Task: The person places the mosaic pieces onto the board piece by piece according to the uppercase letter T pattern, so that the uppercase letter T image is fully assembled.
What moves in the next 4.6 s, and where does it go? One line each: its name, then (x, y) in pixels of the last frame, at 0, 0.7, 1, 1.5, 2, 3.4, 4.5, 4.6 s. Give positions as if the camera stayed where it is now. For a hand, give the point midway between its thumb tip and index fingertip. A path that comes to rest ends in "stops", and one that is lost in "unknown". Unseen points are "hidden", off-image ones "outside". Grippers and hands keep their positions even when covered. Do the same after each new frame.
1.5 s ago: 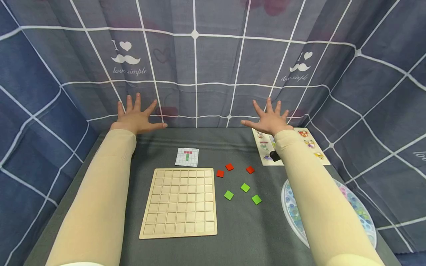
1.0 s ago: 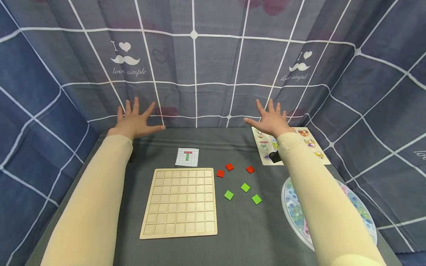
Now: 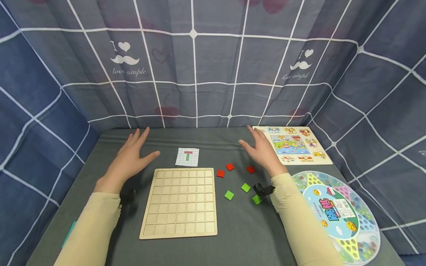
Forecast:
red square mosaic tile: (220, 174) (220, 174) (220, 174) (220, 174) (220, 173) (221, 170) (184, 175) (181, 176)
left hand: (150, 141) (150, 171) (152, 181) (152, 189) (153, 192) (153, 196) stops
right hand: (243, 134) (233, 152) (228, 158) (223, 165) (220, 171) (220, 171) (183, 177) (180, 178)

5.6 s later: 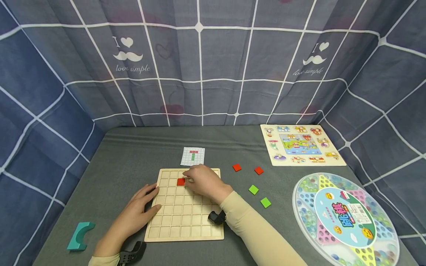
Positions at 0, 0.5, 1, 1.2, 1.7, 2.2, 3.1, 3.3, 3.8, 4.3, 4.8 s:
red square mosaic tile: (237, 168) (237, 168) (237, 168) (237, 168) (237, 168) (237, 168) (237, 168) (236, 167) (229, 168) (214, 170) (195, 177)
right hand: (183, 181) (204, 170) (222, 164) (228, 161) (236, 161) (236, 165) (234, 169) (234, 168) (226, 169) (211, 171) (193, 178)

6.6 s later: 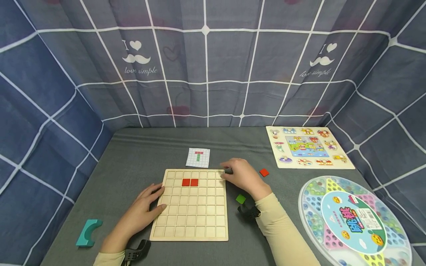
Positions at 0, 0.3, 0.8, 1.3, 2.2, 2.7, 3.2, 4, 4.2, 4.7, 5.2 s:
red square mosaic tile: (264, 173) (264, 173) (264, 173) (264, 172) (263, 172) (256, 169) (231, 171) (203, 181) stops
right hand: (219, 172) (237, 170) (258, 167) (263, 171) (263, 175) (255, 171) (229, 174) (205, 186) (204, 186) (205, 183) (226, 187)

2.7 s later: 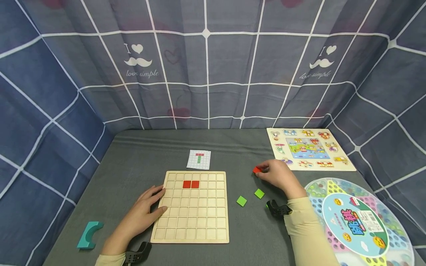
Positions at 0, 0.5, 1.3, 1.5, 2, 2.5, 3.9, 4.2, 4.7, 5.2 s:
red square mosaic tile: (257, 171) (231, 173) (204, 183) stops
green square mosaic tile: (242, 201) (242, 201) (242, 201) (242, 201) (242, 201) (242, 201) (242, 199) (241, 197) (229, 192) (208, 189)
right hand: (255, 173) (230, 175) (206, 187) (205, 187) (206, 185) (226, 188) (240, 202) (239, 199) (227, 194) (207, 191)

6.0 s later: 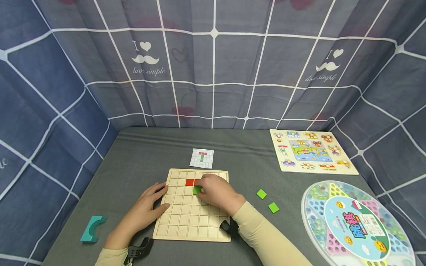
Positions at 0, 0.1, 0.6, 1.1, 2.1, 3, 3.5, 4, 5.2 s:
green square mosaic tile: (262, 194) (262, 194) (262, 194) (262, 193) (262, 193) (243, 188) (214, 192) (197, 198) (196, 200)
right hand: (197, 193) (197, 193) (209, 189) (237, 189) (261, 195) (242, 191) (213, 194) (197, 203) (224, 197)

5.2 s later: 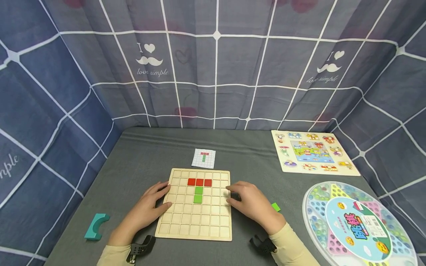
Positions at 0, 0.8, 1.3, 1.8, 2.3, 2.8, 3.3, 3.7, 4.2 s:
green square mosaic tile: (276, 207) (276, 207) (275, 207) (275, 207) (272, 204) (252, 197) (224, 198) (206, 202) (197, 207)
right hand: (225, 196) (267, 204) (272, 208) (273, 210) (272, 206) (251, 199) (222, 201) (204, 206) (195, 210)

